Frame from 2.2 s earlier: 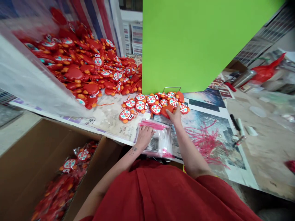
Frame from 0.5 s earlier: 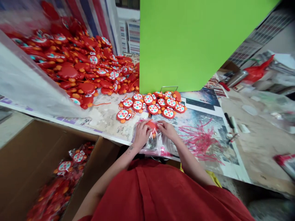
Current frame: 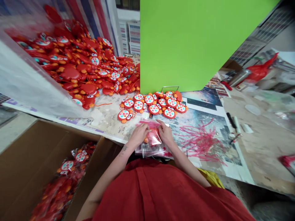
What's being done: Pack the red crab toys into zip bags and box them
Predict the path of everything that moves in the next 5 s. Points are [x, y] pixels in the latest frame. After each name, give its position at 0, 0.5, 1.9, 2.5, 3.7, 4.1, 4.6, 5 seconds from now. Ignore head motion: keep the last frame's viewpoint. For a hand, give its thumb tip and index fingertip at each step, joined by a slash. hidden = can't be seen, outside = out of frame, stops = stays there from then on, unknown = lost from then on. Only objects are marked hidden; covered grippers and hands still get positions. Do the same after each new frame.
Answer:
red crab toy: [153, 135] [153, 139] [157, 141] [156, 141] [156, 139] [156, 140] [151, 137] [33, 130]
clear zip bag: [152, 139] [153, 138] [155, 140] [155, 139] [156, 140] [155, 140] [151, 137] [32, 132]
left hand: [149, 131]/[149, 131] [146, 128]/[146, 126] [149, 131]/[150, 130] [148, 131]/[150, 130] [148, 130]/[149, 127] [146, 130]/[146, 132] [143, 127]/[141, 124] [44, 139]/[29, 131]
right hand: [160, 126]/[157, 120] [162, 123]/[159, 118] [194, 131]/[191, 127] [164, 123]/[164, 124] [166, 130]/[164, 129] [166, 131]/[164, 132] [162, 131]/[161, 129] [162, 131]/[160, 129]

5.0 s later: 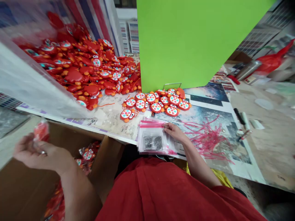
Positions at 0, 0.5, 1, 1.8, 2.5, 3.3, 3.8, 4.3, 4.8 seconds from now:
red crab toy: [41, 131] [63, 176] stops
red crab toy: [172, 110] [172, 110] [171, 110] [165, 125] [157, 122] [156, 129] [156, 143] stops
clear zip bag: [41, 133] [63, 176] stops
left hand: [51, 139]/[37, 131] [153, 130]/[151, 127] [154, 130]/[153, 131] [153, 130]/[153, 121] [155, 131]/[156, 129] [153, 129]/[155, 129] [154, 129]/[156, 130] [151, 128]/[150, 128] [151, 130]/[153, 125]
right hand: [165, 129]/[163, 127] [164, 130]/[162, 128] [166, 115]/[169, 108] [170, 130]/[168, 122] [159, 121]/[157, 115] [163, 123]/[161, 124] [164, 124]/[160, 119] [165, 123]/[161, 118] [153, 126]/[148, 120]

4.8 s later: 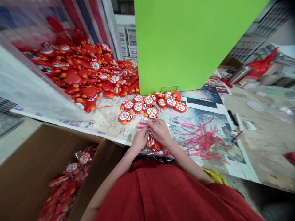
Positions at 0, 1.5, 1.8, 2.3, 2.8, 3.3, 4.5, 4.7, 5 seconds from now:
red crab toy: [154, 143] [154, 140] [155, 139] [155, 140] [165, 130] [133, 115] hidden hidden hidden
red crab toy: [152, 112] [152, 112] [152, 112] [152, 112] [152, 112] [152, 112] [173, 115] [171, 117] [157, 120]
clear zip bag: [154, 142] [153, 140] [154, 139] [155, 140] [165, 130] [134, 116] hidden hidden hidden
left hand: [148, 132]/[151, 127] [146, 130]/[145, 129] [145, 129]/[146, 127] [144, 131]/[144, 133] [146, 129]/[145, 132] [146, 127]/[147, 130] [154, 133]/[152, 133] [155, 133]/[153, 130] [155, 133]/[154, 131]
right hand: [151, 127]/[146, 122] [159, 129]/[158, 130] [164, 129]/[161, 128] [166, 130]/[164, 131] [174, 122]/[173, 120] [143, 120]/[135, 118] [172, 118]/[174, 114] [172, 118]/[173, 115] [160, 121]/[163, 116]

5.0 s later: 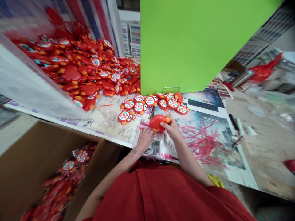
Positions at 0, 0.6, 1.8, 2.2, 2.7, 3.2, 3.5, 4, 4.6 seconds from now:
red crab toy: [159, 122] [153, 128] [152, 130] [154, 133] [154, 147] [154, 144] [156, 144] [155, 149] [157, 147]
clear zip bag: [153, 142] [153, 142] [153, 145] [153, 146] [154, 147] [154, 142] [155, 142] [155, 148] [157, 146]
left hand: [156, 135]/[154, 133] [155, 134]/[153, 133] [153, 136]/[152, 136] [153, 137]/[152, 137] [154, 136]/[155, 136] [149, 131]/[145, 125] [151, 134]/[151, 133] stops
right hand: [161, 123]/[164, 118] [155, 126]/[153, 123] [161, 135]/[159, 125] [162, 135]/[157, 128] [161, 133]/[157, 130] [164, 130]/[162, 126] [162, 130]/[160, 126] [150, 133]/[144, 128] [155, 131]/[151, 126]

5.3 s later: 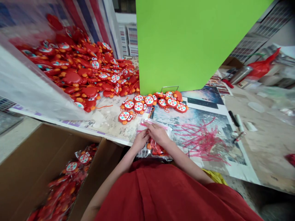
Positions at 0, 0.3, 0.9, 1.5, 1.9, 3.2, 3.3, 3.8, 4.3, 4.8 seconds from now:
right hand: [150, 131]/[143, 123] [149, 129]/[143, 123] [153, 130]/[154, 128] [151, 130]/[152, 129] [151, 131]/[151, 129] [150, 131]/[150, 130] [151, 130]/[150, 130] [157, 126]/[156, 127] [152, 133]/[153, 130] [152, 131]/[152, 130]

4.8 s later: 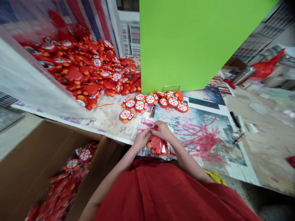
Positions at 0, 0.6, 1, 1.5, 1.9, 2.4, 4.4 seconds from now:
red crab toy: [157, 145] [157, 145] [158, 143] [158, 142] [157, 139] [159, 139] hidden
red crab toy: [183, 107] [183, 107] [183, 107] [183, 107] [183, 107] [183, 107] [159, 115]
clear zip bag: [157, 144] [157, 144] [158, 141] [158, 140] [157, 137] [159, 139] hidden
left hand: [150, 134]/[153, 129] [151, 134]/[153, 128] [151, 133]/[153, 129] [153, 133]/[152, 133] [149, 131]/[149, 131] [148, 133]/[148, 134] unknown
right hand: [152, 130]/[152, 129] [153, 128]/[154, 128] [177, 119]/[178, 120] [196, 122]/[194, 116] [162, 129]/[161, 131] [168, 130]/[167, 131] [161, 111]/[164, 110]

